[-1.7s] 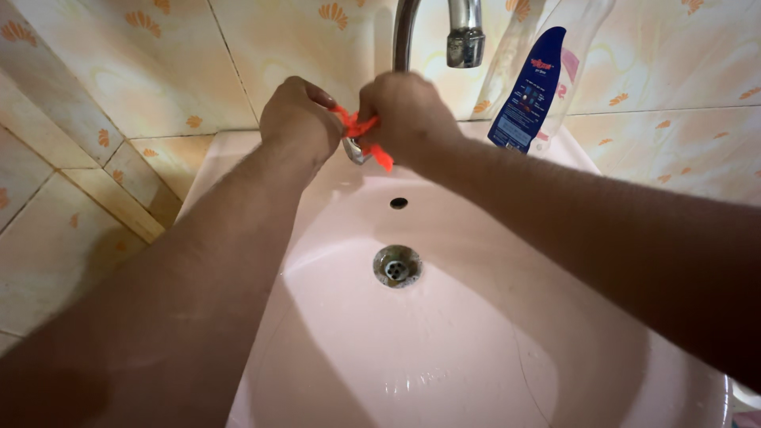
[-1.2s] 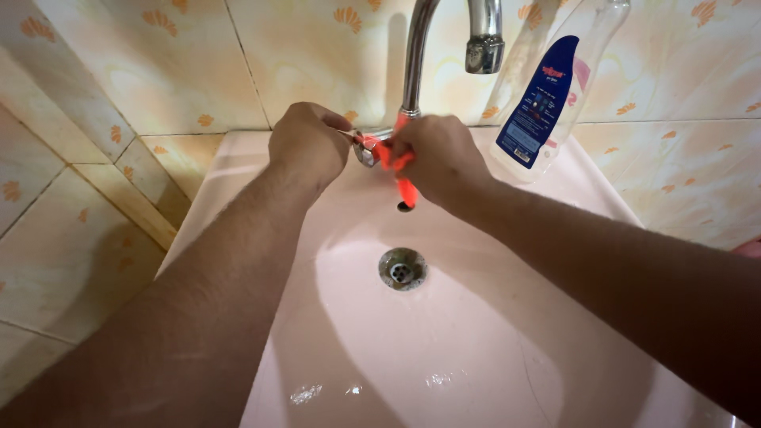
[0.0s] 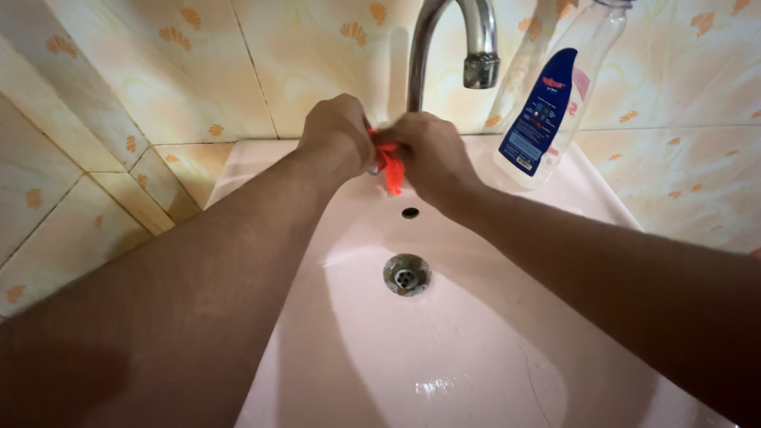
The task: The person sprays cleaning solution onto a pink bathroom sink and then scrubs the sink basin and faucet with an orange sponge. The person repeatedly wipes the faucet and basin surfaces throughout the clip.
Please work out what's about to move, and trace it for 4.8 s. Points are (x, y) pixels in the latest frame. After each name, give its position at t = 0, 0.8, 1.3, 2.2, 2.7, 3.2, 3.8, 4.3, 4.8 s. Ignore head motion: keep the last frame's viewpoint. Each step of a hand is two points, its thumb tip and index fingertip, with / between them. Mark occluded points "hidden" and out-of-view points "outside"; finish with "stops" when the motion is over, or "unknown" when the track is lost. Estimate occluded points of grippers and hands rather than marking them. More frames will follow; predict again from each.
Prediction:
orange sponge: (388, 157) (431, 117) (428, 161) (432, 167) (395, 169) (399, 168) (426, 150) (434, 161) (456, 107)
right hand: (399, 149)/(377, 139) (424, 145)/(408, 116) (424, 184)/(441, 166) (432, 172)/(428, 161) (401, 165)/(429, 148) (395, 167)/(419, 148) (426, 156)/(410, 143) (431, 162)/(409, 150) (476, 97)/(462, 84)

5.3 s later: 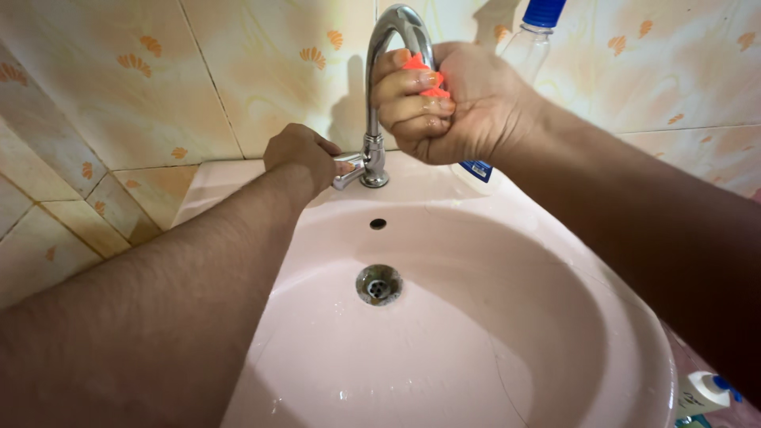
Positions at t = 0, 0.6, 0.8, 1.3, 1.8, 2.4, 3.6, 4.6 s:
orange sponge: (428, 78) (454, 61) (424, 79) (420, 85) (437, 83) (454, 138) outside hidden
left hand: (348, 171)/(335, 158) (385, 73)/(385, 86) (412, 66)/(419, 73) (402, 64)/(411, 75) (427, 103)/(430, 111) (429, 131)/(440, 127) (450, 29)/(396, 24) (444, 46)/(407, 72)
right hand: (404, 68)/(409, 58) (464, 28)/(441, 38) (439, 60)/(442, 49) (439, 73)/(437, 59) (443, 64)/(430, 70) (459, 131)/(450, 130) outside (384, 70)/(373, 74)

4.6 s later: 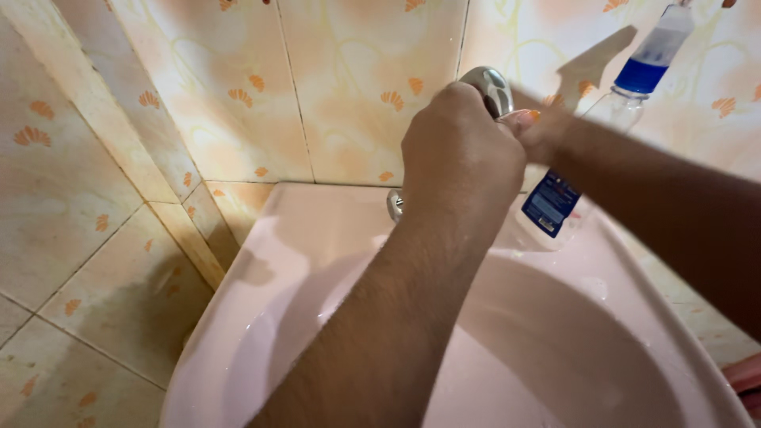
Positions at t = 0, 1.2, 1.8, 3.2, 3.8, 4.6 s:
orange sponge: hidden hidden hidden (455, 198) (458, 117) (462, 142)
left hand: (532, 115)/(489, 133) (532, 114)/(488, 119) (533, 120)/(490, 120) (464, 90)/(461, 85) (488, 67)/(484, 69) (486, 67)/(479, 78)
right hand: (458, 120)/(446, 122) (496, 101)/(461, 119) (463, 131)/(449, 149) (442, 203)/(449, 196) (455, 118)/(467, 108) (458, 138)/(462, 129)

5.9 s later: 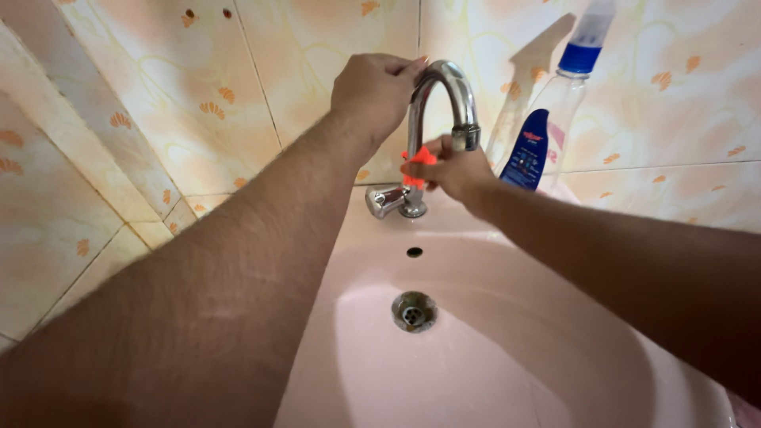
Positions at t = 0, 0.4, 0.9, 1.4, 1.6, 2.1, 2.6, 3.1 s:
orange sponge: (419, 168) (437, 99) (457, 61) (439, 82) (433, 88) (421, 102) (412, 189) (384, 199)
left hand: (422, 65)/(420, 77) (450, 59)/(451, 48) (479, 101)/(466, 116) (481, 114)/(466, 132) (478, 124)/(466, 130) (365, 221)/(350, 200) (376, 221)/(358, 193) (381, 209)/(368, 193)
right hand: (406, 162)/(419, 157) (445, 78)/(439, 65) (479, 56)/(444, 52) (419, 120)/(413, 114) (420, 154)/(405, 143) (430, 94)/(432, 84) (412, 197)/(431, 193) (390, 195)/(375, 183)

